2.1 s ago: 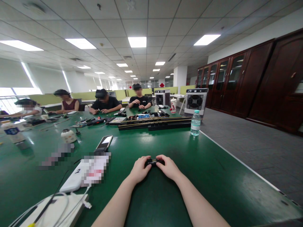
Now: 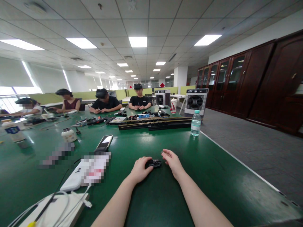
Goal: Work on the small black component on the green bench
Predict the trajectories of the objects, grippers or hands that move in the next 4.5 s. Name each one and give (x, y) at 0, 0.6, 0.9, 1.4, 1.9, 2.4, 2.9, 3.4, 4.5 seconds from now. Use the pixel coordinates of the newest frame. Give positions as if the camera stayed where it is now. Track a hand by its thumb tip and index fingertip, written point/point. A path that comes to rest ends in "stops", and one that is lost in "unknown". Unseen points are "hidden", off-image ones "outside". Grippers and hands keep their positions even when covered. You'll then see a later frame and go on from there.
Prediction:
small mouse scroll wheel: (162, 153) (163, 154) (162, 153) (156, 160) hidden hidden hidden hidden hidden
right hand: (163, 153)/(162, 151) (163, 153)/(163, 152) (162, 153)/(162, 151) (157, 161)/(156, 157) (157, 167)/(154, 163) (159, 168)/(154, 160) (160, 168)/(155, 159) (160, 168)/(155, 159) (157, 167)/(155, 160)

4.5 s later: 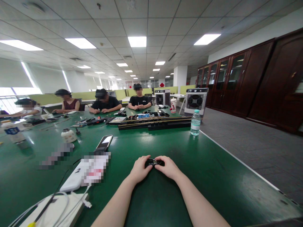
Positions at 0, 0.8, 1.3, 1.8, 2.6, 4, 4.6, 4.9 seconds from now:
small mouse scroll wheel: hidden (156, 158) (162, 152) (163, 153) (163, 152) hidden hidden hidden
right hand: (156, 166)/(154, 160) (157, 160)/(157, 157) (162, 152)/(163, 151) (164, 152)/(163, 151) (163, 151)/(163, 150) (158, 168)/(154, 159) unknown

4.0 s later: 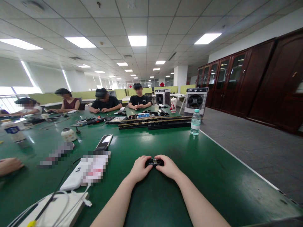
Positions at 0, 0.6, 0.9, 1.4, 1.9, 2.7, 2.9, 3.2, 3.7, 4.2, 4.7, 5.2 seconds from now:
small mouse scroll wheel: hidden hidden hidden hidden hidden hidden hidden hidden hidden hidden (157, 157) (163, 152)

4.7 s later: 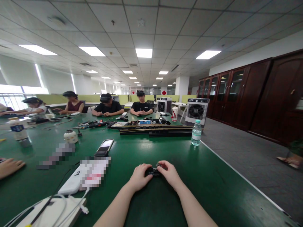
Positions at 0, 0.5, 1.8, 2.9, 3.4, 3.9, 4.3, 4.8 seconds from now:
small mouse scroll wheel: (157, 165) (163, 160) (164, 161) hidden hidden hidden hidden hidden
right hand: (158, 167)/(158, 164) (163, 160)/(164, 159) (164, 160)/(165, 159) (157, 176)/(153, 171) (157, 175)/(153, 172) (157, 177)/(154, 172) (157, 176)/(155, 172) (158, 177)/(155, 169)

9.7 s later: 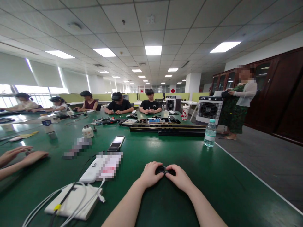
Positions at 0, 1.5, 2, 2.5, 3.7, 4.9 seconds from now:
small mouse scroll wheel: hidden (168, 164) (173, 160) (176, 160) hidden hidden
right hand: (167, 174)/(166, 171) (169, 167)/(168, 164) (173, 161)/(173, 159) (176, 158)/(177, 158) (167, 173)/(163, 169) (166, 174)/(163, 170)

